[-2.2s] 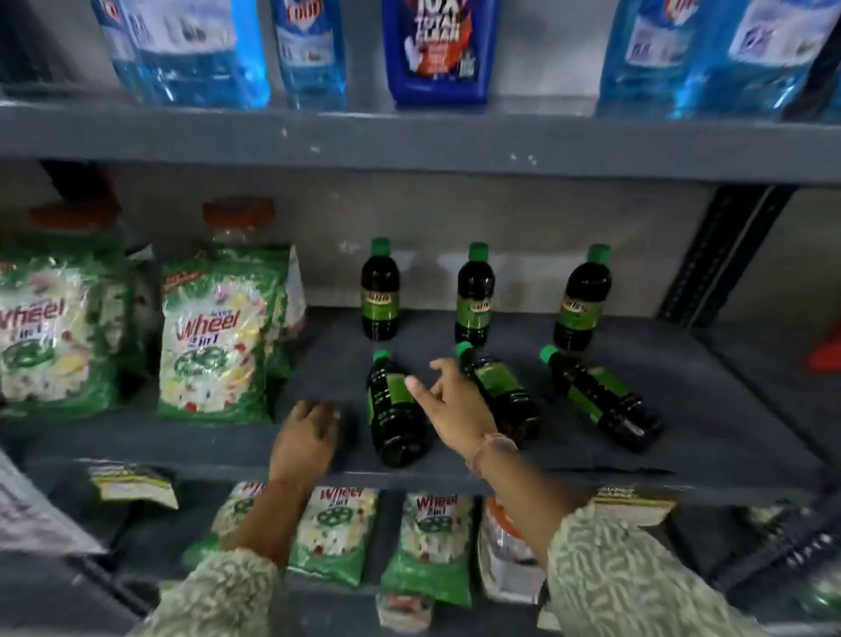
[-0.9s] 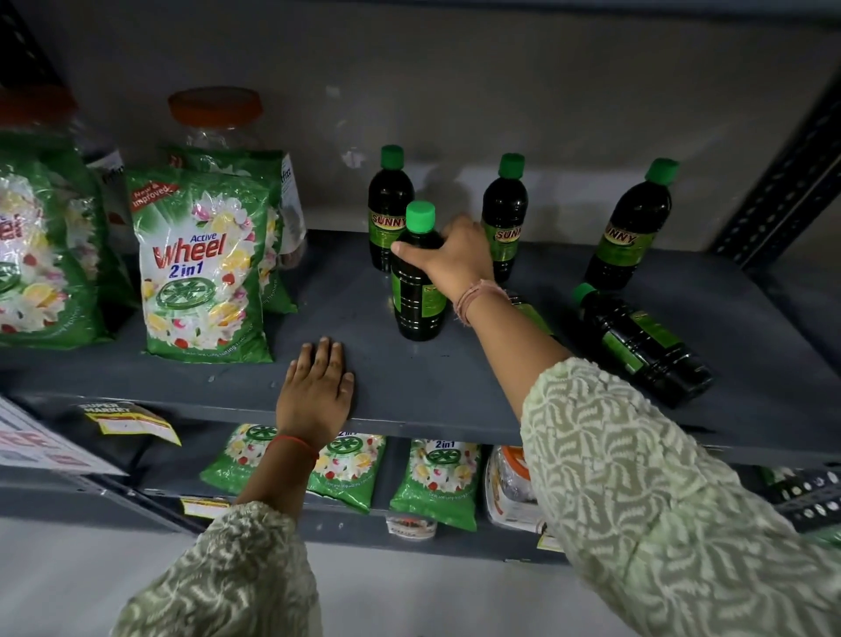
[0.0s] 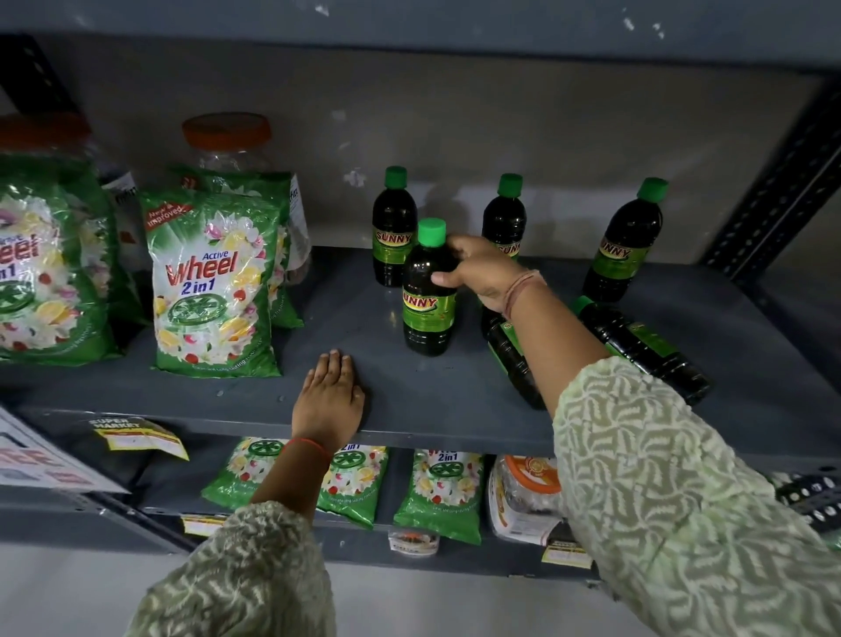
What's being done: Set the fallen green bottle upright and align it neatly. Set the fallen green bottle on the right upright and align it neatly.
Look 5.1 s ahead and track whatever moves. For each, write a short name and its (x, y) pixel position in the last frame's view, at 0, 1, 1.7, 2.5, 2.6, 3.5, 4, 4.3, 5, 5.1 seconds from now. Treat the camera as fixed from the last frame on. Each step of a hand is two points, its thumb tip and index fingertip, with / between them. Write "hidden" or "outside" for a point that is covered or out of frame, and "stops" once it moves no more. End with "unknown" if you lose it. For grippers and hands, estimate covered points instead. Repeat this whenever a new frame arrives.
dark Sunny bottle with green cap: (428, 292) (436, 354) stops
dark Sunny bottle with green cap: (513, 357) (513, 357) (523, 316) (526, 293) (526, 294) (522, 292) (516, 310) (515, 355) stops
dark Sunny bottle with green cap: (647, 351) (647, 351) (647, 351) (647, 351) (647, 351) (647, 351) (647, 351) (647, 351) (619, 349) (612, 347)
right hand: (433, 286)/(432, 253) (420, 356)/(432, 308) (486, 294)/(537, 286) (496, 259)/(542, 247) (500, 267)/(534, 253) (507, 286)/(521, 255) (506, 313)/(523, 260) (510, 362)/(523, 304) (587, 357)/(607, 331) (578, 345)/(607, 321)

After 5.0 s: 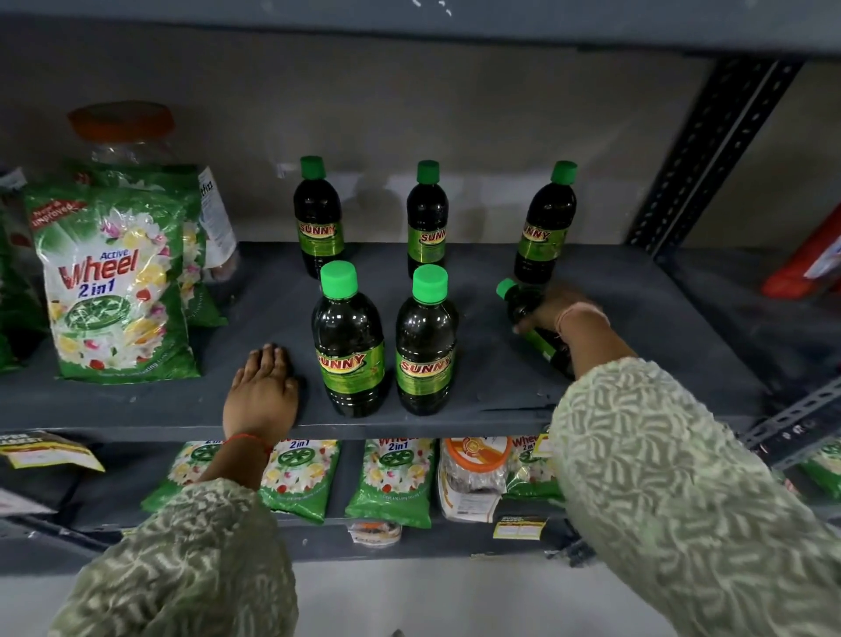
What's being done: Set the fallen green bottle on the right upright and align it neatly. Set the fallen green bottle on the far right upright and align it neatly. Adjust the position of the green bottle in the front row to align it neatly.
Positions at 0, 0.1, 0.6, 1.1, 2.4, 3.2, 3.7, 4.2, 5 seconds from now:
dark Sunny bottle with green cap: (426, 343) (426, 343) (426, 343) (426, 343) (426, 343) (426, 343) (426, 343) (423, 345) (459, 344)
dark Sunny bottle with green cap: (541, 328) (534, 327) (497, 280) (498, 280) (496, 287) (504, 344) (501, 342) (525, 342) (639, 352)
left hand: (290, 374)/(277, 344) (289, 374)/(278, 343) (288, 374)/(277, 343) (289, 372)/(277, 344) (290, 374)/(277, 344) (288, 374)/(275, 344) (403, 436)/(374, 421) (450, 402)/(397, 384) (478, 413)/(420, 380)
right hand: (508, 337)/(529, 311) (499, 327)/(529, 302) (462, 260)/(535, 262) (474, 261)/(523, 240) (487, 280)/(491, 249) (500, 340)/(504, 294) (455, 412)/(515, 348) (491, 401)/(545, 353) (604, 409)/(665, 376)

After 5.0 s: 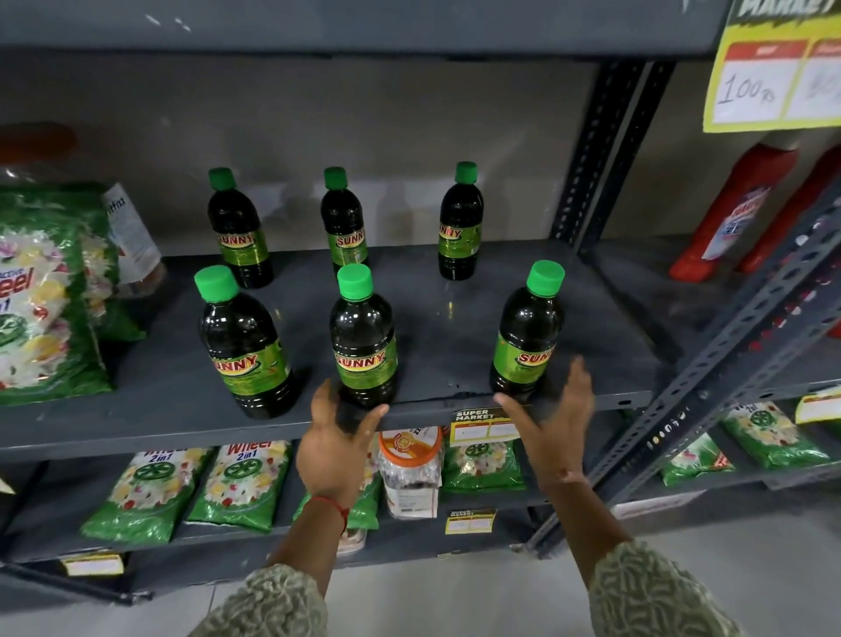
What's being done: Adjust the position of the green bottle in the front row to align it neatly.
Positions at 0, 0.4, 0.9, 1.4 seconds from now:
dark Sunny bottle with green cap: (243, 347) (246, 347) (186, 346) (185, 350)
left hand: (382, 405)/(327, 378) (304, 404)/(225, 357) (238, 405)/(189, 368) (230, 417)/(185, 368)
right hand: (497, 392)/(561, 358) (345, 416)/(395, 340) (331, 411)/(368, 357) (324, 415)/(366, 359)

